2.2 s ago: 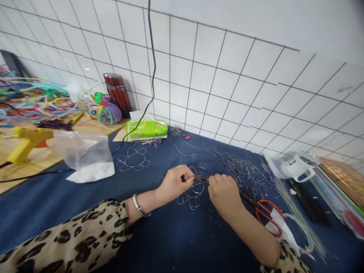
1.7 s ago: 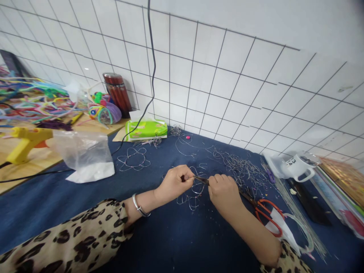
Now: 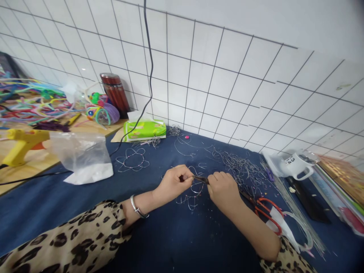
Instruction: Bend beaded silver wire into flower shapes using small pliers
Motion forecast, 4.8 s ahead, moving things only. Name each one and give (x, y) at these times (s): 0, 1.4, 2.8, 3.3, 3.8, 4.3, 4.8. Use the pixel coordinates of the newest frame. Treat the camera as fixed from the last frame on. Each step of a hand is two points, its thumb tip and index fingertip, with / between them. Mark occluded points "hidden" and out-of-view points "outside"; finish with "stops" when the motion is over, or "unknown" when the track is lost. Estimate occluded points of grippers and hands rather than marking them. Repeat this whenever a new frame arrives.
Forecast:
small yellow-handled pliers: (204, 180) (211, 176) (210, 176) stops
left hand: (190, 178)/(190, 182) (193, 177)/(193, 180) (196, 180)/(197, 182) (194, 180)/(199, 181) (194, 178)/(196, 180) (195, 179)/(197, 182) (193, 178)/(193, 181)
right hand: (210, 182)/(212, 185) (206, 180)/(202, 177) (204, 181)/(202, 183) (203, 182)/(202, 186) (205, 181)/(203, 185) (203, 180)/(201, 186) (203, 181)/(201, 187)

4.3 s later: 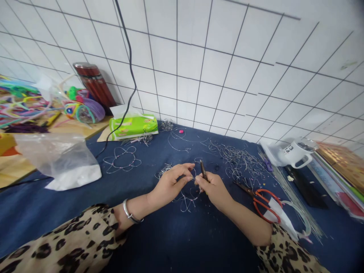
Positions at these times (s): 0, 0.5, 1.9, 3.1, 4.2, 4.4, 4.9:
small yellow-handled pliers: (204, 174) (204, 174) (204, 174) (204, 175) (200, 176) (199, 178) (198, 178)
beaded silver wire flower: (189, 190) (187, 190) (186, 191) (186, 193) (182, 193) stops
left hand: (189, 177)/(192, 179) (187, 175)/(187, 178) (185, 178)/(192, 181) (189, 180)/(192, 183) (187, 173)/(186, 175) stops
right hand: (198, 177)/(197, 182) (197, 178)/(196, 183) (198, 177)/(197, 183) (197, 179)/(196, 184) (197, 180)/(203, 182) (198, 183)/(206, 182) (199, 183)/(206, 182)

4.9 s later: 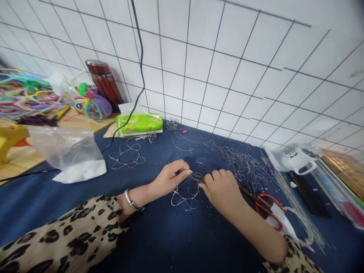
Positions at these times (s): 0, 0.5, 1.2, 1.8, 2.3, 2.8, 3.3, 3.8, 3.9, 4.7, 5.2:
small yellow-handled pliers: (201, 179) (200, 180) (200, 181) (200, 180) (200, 180) (200, 178) (201, 180) (203, 181) (206, 181) (205, 189) (204, 189)
beaded silver wire flower: (186, 191) (186, 191) (186, 192) (188, 190) (190, 190) (190, 189) (189, 189) (187, 192) (186, 192) (183, 198) (183, 199)
left hand: (191, 171)/(188, 175) (190, 171)/(188, 175) (190, 172)/(188, 176) (190, 170)/(187, 176) (190, 168)/(186, 175) (190, 169)/(187, 175) (191, 172)/(189, 176) (191, 172)/(190, 176) (191, 173)/(191, 177) (192, 180)/(190, 182) (193, 183)/(192, 185)
right hand: (203, 184)/(210, 183) (202, 184)/(209, 182) (202, 185)/(209, 185) (203, 183)/(209, 181) (204, 182)/(208, 181) (203, 182)/(209, 183) (203, 183)/(209, 185) (205, 185)/(212, 185) (207, 185)/(214, 185) (210, 194)/(215, 194) (207, 194)/(213, 194)

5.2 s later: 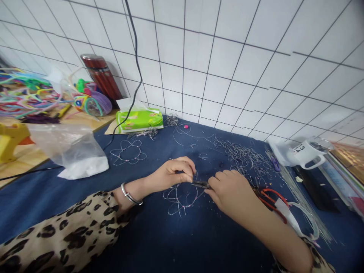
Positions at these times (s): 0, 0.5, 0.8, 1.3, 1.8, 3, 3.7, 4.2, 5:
small yellow-handled pliers: (205, 185) (205, 183) (205, 182) (205, 179) (212, 172) (211, 168) stops
beaded silver wire flower: (184, 195) (184, 194) (184, 193) (189, 191) stops
left hand: (193, 179)/(193, 181) (194, 178)/(193, 181) (194, 176)/(193, 180) (193, 171)/(193, 174) (193, 171)/(192, 173) (171, 166)/(175, 168) (174, 172)/(177, 175) (171, 175)/(174, 178) (165, 168)/(169, 168)
right hand: (209, 190)/(215, 190) (207, 188)/(214, 188) (207, 187)/(214, 186) (208, 183)/(214, 182) (215, 175)/(219, 173) (210, 171)/(215, 170) stops

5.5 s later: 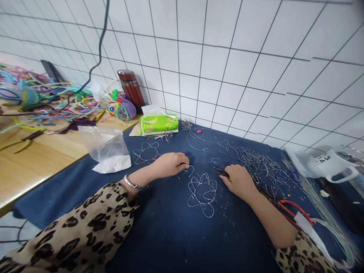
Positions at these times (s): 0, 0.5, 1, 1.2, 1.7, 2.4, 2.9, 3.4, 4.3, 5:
small yellow-handled pliers: (224, 174) (224, 173) (223, 173) (223, 173) (228, 173) (235, 166) (233, 166) (233, 169) (232, 170) (232, 166)
short curved silver wire piece: (188, 167) (190, 156) (189, 157) (187, 152) (201, 165) (226, 169) (224, 166) (225, 165) (225, 165) (222, 158)
left hand: (187, 165)/(188, 167) (188, 159)/(188, 160) (187, 156)/(187, 157) (186, 151)/(184, 153) (199, 167)/(198, 168) (223, 169)/(222, 171) (223, 167)/(220, 168) (224, 164)/(221, 166) (225, 163)/(224, 167) (221, 155)/(221, 157)
right hand: (223, 176)/(228, 176) (224, 176)/(228, 176) (223, 176)/(228, 176) (223, 176)/(228, 176) (223, 174)/(227, 178) (231, 170)/(229, 173) (228, 171)/(227, 173) (226, 173)/(226, 174) (225, 175)/(225, 177) (229, 168)/(225, 173)

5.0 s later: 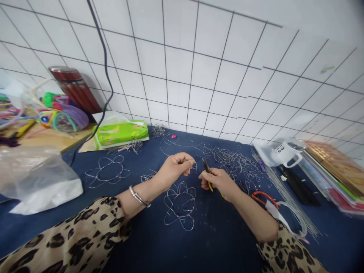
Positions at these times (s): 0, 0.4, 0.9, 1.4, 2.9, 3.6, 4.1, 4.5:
small yellow-handled pliers: (207, 170) (203, 175) stops
right hand: (204, 173)/(201, 178) (201, 179)/(200, 191) (199, 179)/(199, 192) stops

